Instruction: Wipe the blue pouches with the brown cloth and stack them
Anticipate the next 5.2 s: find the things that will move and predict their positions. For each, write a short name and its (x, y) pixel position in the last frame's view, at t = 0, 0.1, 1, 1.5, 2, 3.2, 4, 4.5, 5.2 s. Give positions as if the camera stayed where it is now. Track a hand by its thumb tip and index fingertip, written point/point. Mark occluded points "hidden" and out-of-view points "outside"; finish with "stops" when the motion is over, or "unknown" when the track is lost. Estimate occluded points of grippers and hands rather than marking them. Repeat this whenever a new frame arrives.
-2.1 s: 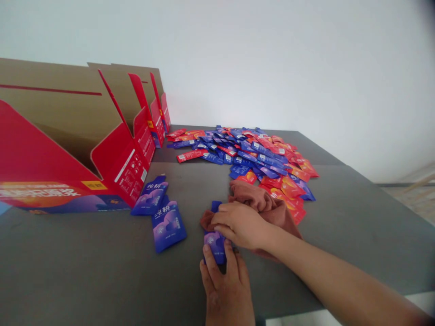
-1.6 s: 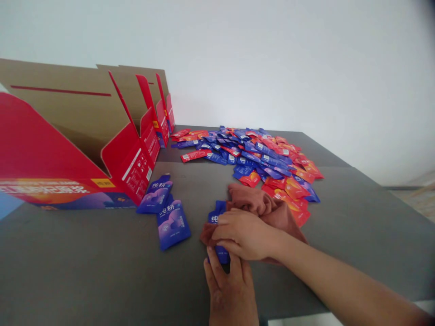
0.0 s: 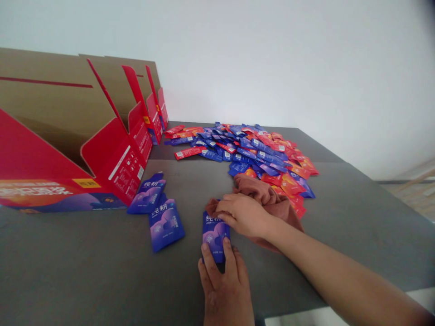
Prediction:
right hand: (219, 216)/(217, 218) (222, 210)/(221, 211) (216, 220)/(212, 219) (219, 210)/(217, 212) (213, 229)/(211, 228) (216, 231)/(211, 231) (217, 233)/(213, 232) (221, 212)/(217, 211) (219, 222)/(216, 223)

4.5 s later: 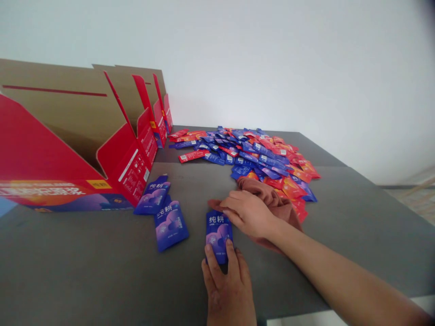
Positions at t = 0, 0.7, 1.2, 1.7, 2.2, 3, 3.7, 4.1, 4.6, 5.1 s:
brown cloth: (271, 203) (266, 206) (270, 203) (270, 203) (263, 207) (269, 205) (269, 205) (260, 211) (267, 205) (264, 206)
right hand: (224, 214)/(220, 213) (222, 224)/(219, 225) (224, 212)/(223, 215) (223, 216)/(223, 219) (220, 226)/(219, 227) (222, 218)/(220, 220) (222, 219)/(220, 221) (217, 238)/(215, 238) (220, 224)/(217, 224) (221, 224)/(219, 225)

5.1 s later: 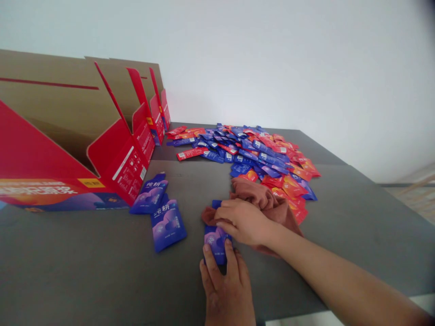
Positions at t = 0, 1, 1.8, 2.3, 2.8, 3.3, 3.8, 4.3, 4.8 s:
right hand: (219, 224)/(218, 224) (218, 229)/(213, 228) (219, 229)/(217, 230) (220, 219)/(218, 221) (222, 215)/(221, 218) (218, 229)/(216, 229) (218, 237)/(217, 237) (220, 223)/(218, 223) (221, 216)/(221, 218)

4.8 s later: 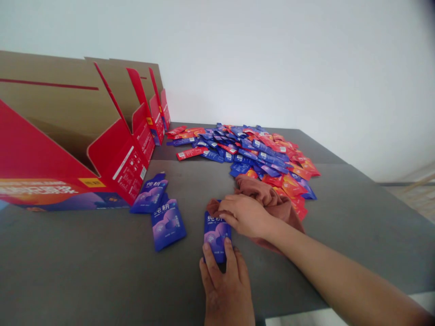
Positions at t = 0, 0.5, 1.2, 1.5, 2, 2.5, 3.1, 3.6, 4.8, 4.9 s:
brown cloth: (268, 202) (263, 205) (263, 205) (264, 204) (267, 201) (262, 204) (261, 205) (259, 211) (266, 203) (260, 209)
right hand: (221, 215)/(221, 217) (217, 225)/(216, 226) (217, 225)/(214, 225) (217, 225)/(214, 224) (220, 216)/(217, 216) (218, 222)/(214, 223) (217, 226)/(213, 227) (213, 242)/(210, 242) (218, 222)/(214, 221) (215, 234)/(212, 233)

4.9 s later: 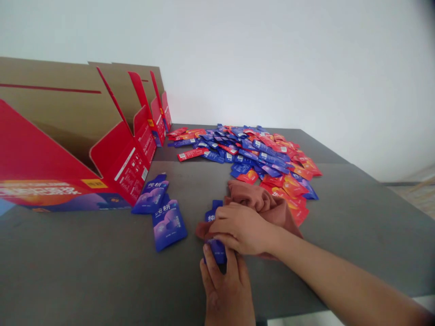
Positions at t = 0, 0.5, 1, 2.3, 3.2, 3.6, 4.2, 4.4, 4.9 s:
brown cloth: (260, 209) (268, 201) (268, 202) (267, 202) (268, 202) (263, 205) (259, 210) (267, 202) (260, 207)
right hand: (216, 234)/(213, 233) (222, 213)/(219, 213) (220, 214)/(219, 215) (219, 219)/(217, 220) (219, 217)/(217, 218) (217, 226)/(215, 226) (215, 238)/(214, 237) (219, 217)/(218, 217) (215, 229)/(214, 228)

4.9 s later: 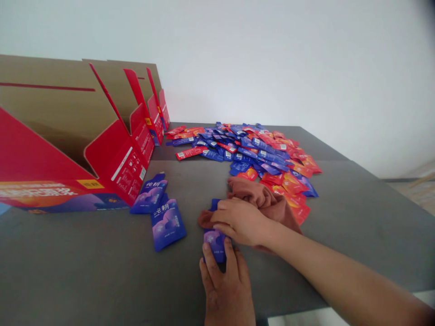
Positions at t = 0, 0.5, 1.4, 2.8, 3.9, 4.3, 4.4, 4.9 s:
brown cloth: (260, 206) (262, 207) (261, 207) (269, 200) (269, 201) (258, 209) (261, 205) (258, 210)
left hand: (225, 275)/(235, 250) (225, 275)/(235, 249) (226, 275)/(235, 249) (231, 272)/(236, 251) (231, 271)/(236, 251) (233, 271)/(237, 250) (234, 271)/(237, 251) (237, 268)/(237, 250)
right hand: (215, 228)/(213, 227) (215, 235)/(212, 233) (215, 231)/(211, 231) (221, 213)/(221, 214) (221, 212)/(220, 213) (214, 236)/(212, 237) (217, 225)/(215, 226) (216, 238)/(211, 239)

